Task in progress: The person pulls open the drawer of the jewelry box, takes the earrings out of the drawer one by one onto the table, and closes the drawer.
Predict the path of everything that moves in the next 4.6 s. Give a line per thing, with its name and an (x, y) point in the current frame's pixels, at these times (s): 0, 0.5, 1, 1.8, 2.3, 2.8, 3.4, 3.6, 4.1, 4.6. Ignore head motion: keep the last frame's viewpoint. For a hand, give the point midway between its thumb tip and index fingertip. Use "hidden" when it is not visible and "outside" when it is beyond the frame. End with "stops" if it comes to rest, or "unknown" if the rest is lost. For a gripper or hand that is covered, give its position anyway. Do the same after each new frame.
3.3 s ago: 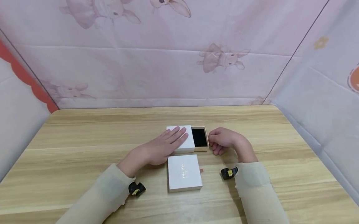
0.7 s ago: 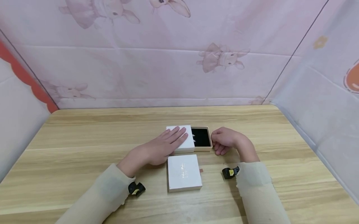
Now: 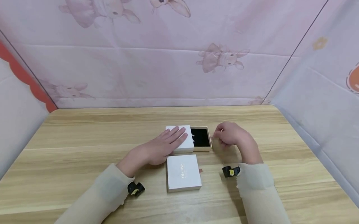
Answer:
small silver earring: (193, 135) (193, 135) (193, 135) hidden hidden (196, 134) (212, 129) (214, 131) (217, 134) (217, 137)
right hand: (212, 136) (194, 132) (191, 134) (192, 137) (192, 137) (196, 133) (212, 129) (216, 130) (217, 133) (217, 136)

